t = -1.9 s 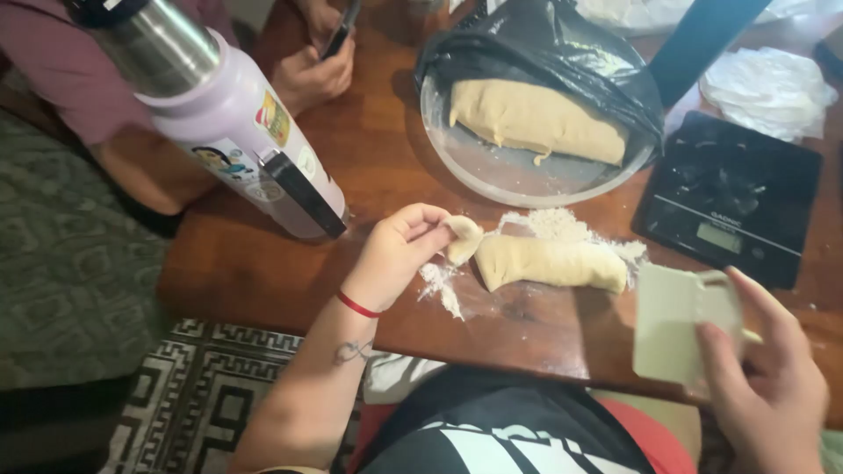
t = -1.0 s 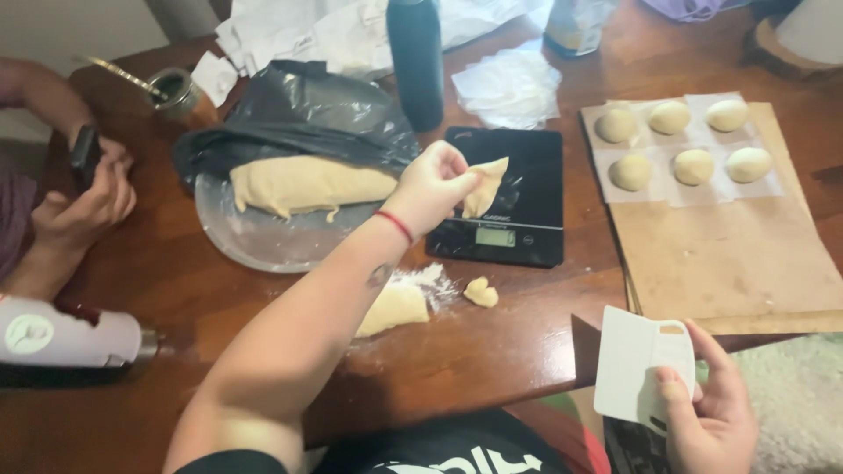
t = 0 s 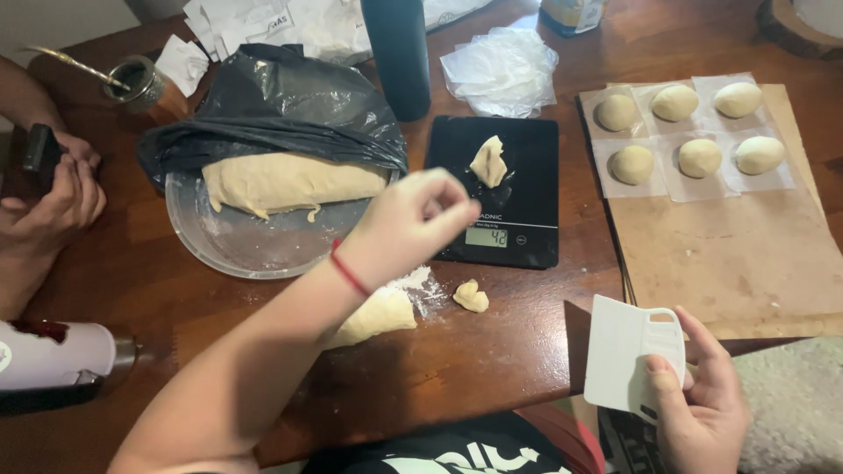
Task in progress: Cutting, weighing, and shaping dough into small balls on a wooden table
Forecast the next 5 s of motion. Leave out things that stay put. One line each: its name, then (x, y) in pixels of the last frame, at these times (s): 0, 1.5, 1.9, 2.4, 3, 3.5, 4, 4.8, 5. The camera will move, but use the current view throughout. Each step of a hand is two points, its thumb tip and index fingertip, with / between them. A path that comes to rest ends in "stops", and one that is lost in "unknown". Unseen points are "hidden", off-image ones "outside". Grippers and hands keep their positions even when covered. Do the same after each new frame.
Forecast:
white plastic dough scraper: (634, 358) (502, 344) (545, 341) (571, 339) (568, 343) (567, 345) (569, 347) (562, 344) (560, 342)
tiny dough bit: hidden hidden (472, 168) (494, 161) (521, 152) (521, 152) (532, 157) hidden hidden
left hand: (475, 209)/(461, 217) (458, 300)/(450, 300) (465, 171)/(462, 167) (491, 186)/(490, 175) (485, 154)/(485, 158) (509, 148)/(509, 144) (522, 147)/(518, 143) (473, 172)/(491, 177) (479, 156)/(481, 147)
right hand: (655, 361)/(682, 316) (510, 343)/(502, 289) (566, 342)/(583, 299) (596, 340)/(614, 292) (591, 343)/(609, 294) (589, 345)/(607, 298) (593, 346)/(609, 299) (585, 343)/(598, 295) (582, 340)/(596, 292)

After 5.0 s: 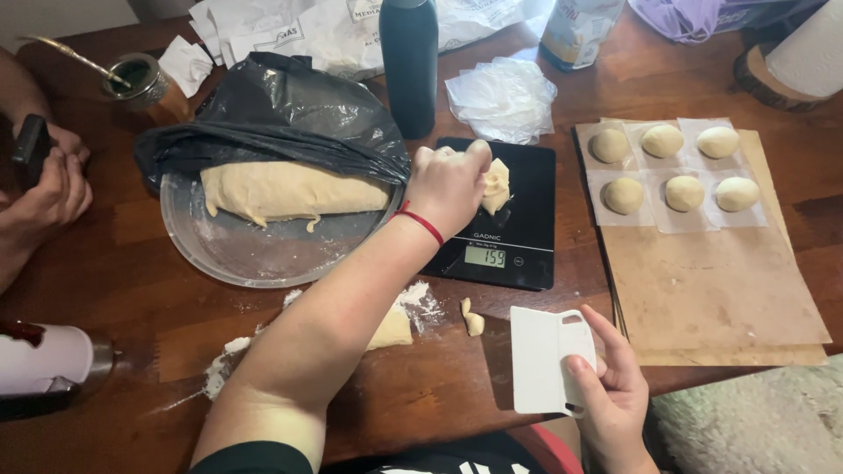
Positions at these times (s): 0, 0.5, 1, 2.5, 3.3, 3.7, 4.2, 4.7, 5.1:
white plastic dough scraper: (552, 361) (552, 354) (552, 357) (590, 288) (605, 367) (606, 371) stops
small dough scrap: (473, 320) (473, 320) (473, 320) (473, 320) (481, 326) (482, 327) (440, 314) (424, 331) (424, 331)
left hand: (479, 176)/(481, 168) (503, 219)/(466, 199) (488, 207)/(484, 198) (455, 291)/(458, 295) (472, 313)/(478, 327) (486, 320)/(473, 323) (435, 310)/(425, 313) (479, 243)/(469, 219) (497, 192)/(487, 182)
right hand: (574, 360)/(587, 313) (573, 354)/(588, 307) (575, 357)/(588, 308) (614, 286)/(635, 247) (631, 362)/(641, 322) (632, 366)/(643, 324) stops

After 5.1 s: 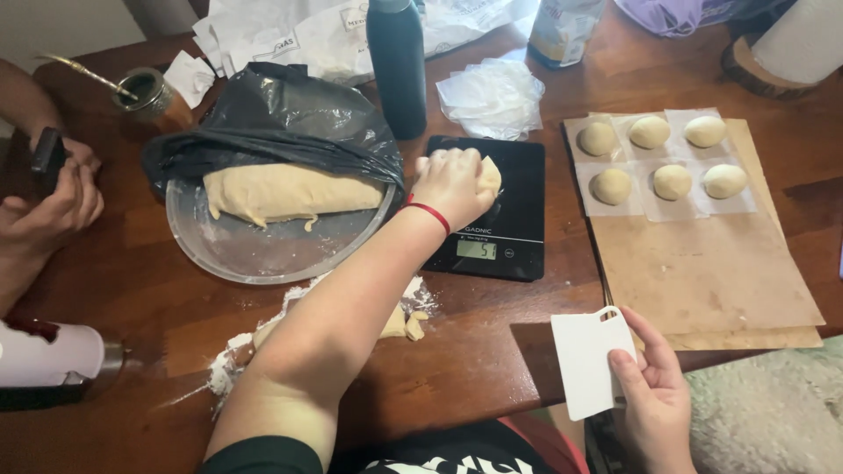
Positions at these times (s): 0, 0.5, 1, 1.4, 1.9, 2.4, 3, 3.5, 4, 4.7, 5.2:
white plastic dough scraper: (591, 361) (590, 359) (591, 355) (498, 355) (260, 357) (270, 340) (367, 389) (542, 399) (574, 396) (582, 365) (582, 363)
cut chunk of dough: (487, 179) (503, 333) (489, 338) stops
cut chunk of dough: hidden hidden hidden hidden hidden hidden (189, 379) (341, 259) (481, 188) (477, 186) (474, 186)
left hand: (483, 187)/(474, 178) (487, 343)/(493, 326) (462, 344)/(457, 331) (227, 341)/(223, 333) (280, 381)/(247, 340) (274, 381)/(256, 342) (184, 365)/(185, 365) (330, 247)/(323, 238) (468, 174)/(471, 176) (455, 179)/(454, 178) (441, 269)/(437, 268)
right hand: (618, 355)/(628, 313) (617, 351)/(627, 310) (613, 348)/(627, 312) (503, 361)/(531, 302) (273, 363)/(254, 314) (288, 354)/(259, 307) (383, 405)/(374, 346) (549, 405)/(581, 353) (581, 411)/(614, 359) (585, 377)/(626, 332) (584, 374)/(626, 333)

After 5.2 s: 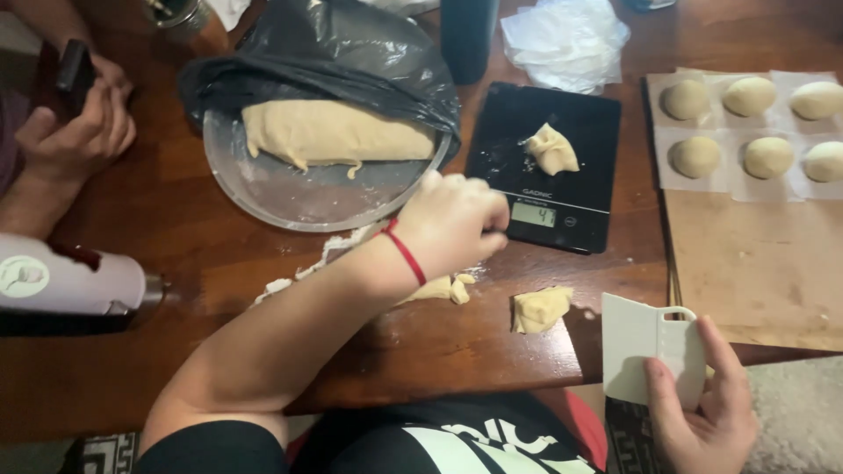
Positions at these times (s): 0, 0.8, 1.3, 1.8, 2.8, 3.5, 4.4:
white plastic dough scraper: (651, 353) (673, 359) (676, 329) (609, 146) (669, 171) (621, 297) (561, 299)
small dough scrap: (460, 288) (533, 188) (538, 175) (546, 168) (475, 328) (445, 343) (404, 351)
left hand: (503, 237)/(498, 235) (542, 158)/(541, 165) (550, 138)/(553, 154) (542, 182)/(530, 169) (465, 326)/(461, 328) (439, 344)/(435, 351) (408, 354)/(397, 352)
right hand: (652, 364)/(708, 328) (655, 368)/(710, 330) (651, 348)/(700, 302) (595, 174)/(588, 117) (660, 174)/(699, 124) (647, 265)/(659, 235) (570, 157)/(552, 142)

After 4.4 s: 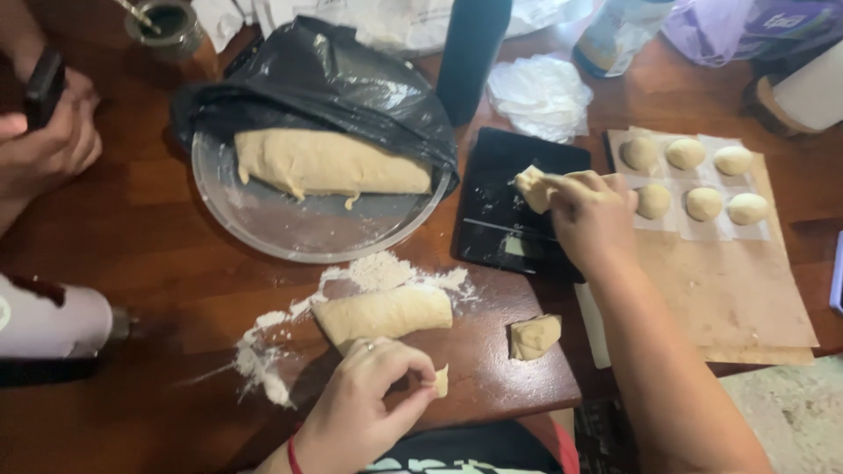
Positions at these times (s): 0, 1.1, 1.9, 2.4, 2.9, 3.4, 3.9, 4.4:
small dough scrap: (440, 382) (472, 375) (450, 378) (457, 384) (451, 384) (459, 384) (467, 389) (455, 408)
left hand: (434, 385)/(429, 383) (466, 390)/(457, 384) (447, 386)/(444, 375) (455, 391)/(451, 380) (450, 390)/(444, 378) (454, 386)/(447, 374) (462, 404)/(454, 396) (456, 410)/(444, 408)
right hand: (559, 197)/(542, 183) (483, 362)/(491, 363) (558, 195)/(544, 186) (555, 193)/(557, 190) (565, 189)/(552, 164) (463, 405)/(458, 374) (480, 371)/(481, 362) (572, 201)/(562, 199)

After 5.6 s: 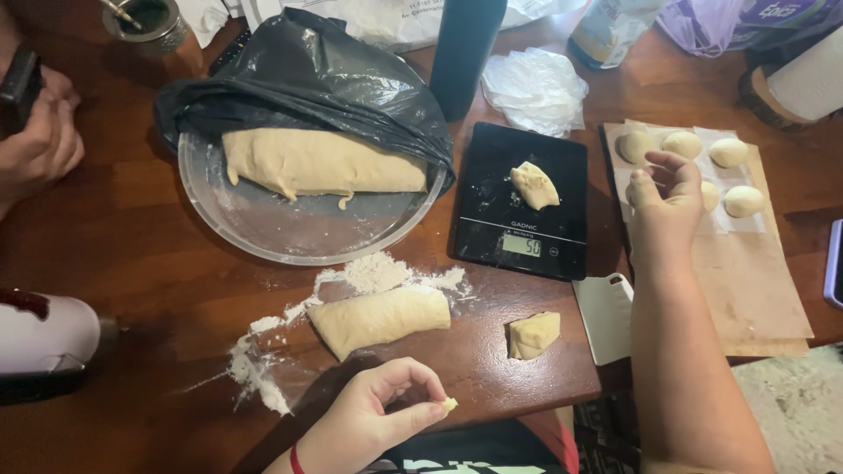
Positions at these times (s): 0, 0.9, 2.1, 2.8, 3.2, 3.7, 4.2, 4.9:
white plastic dough scraper: (606, 317) (606, 317) (592, 316) (607, 311) (322, 356) (278, 350) (293, 363) (503, 406)
small dough scrap: (448, 404) (430, 415) (308, 420) (280, 385) hidden hidden hidden (284, 388)
cut chunk of dough: (533, 186) (525, 180) (449, 393) stops
left hand: (448, 407)/(441, 406) (427, 418)/(419, 414) (310, 421)/(315, 426) (267, 382)/(272, 381) (293, 374)/(284, 380) (334, 367)/(304, 318) (328, 352)/(317, 328) (294, 322)/(308, 307)
right hand: (641, 173)/(650, 158) (533, 194)/(535, 169) (573, 332)/(615, 291) (611, 297)/(630, 293) (373, 340)/(367, 278) (349, 321)/(320, 279) (358, 341)/(327, 294) (522, 383)/(531, 322)

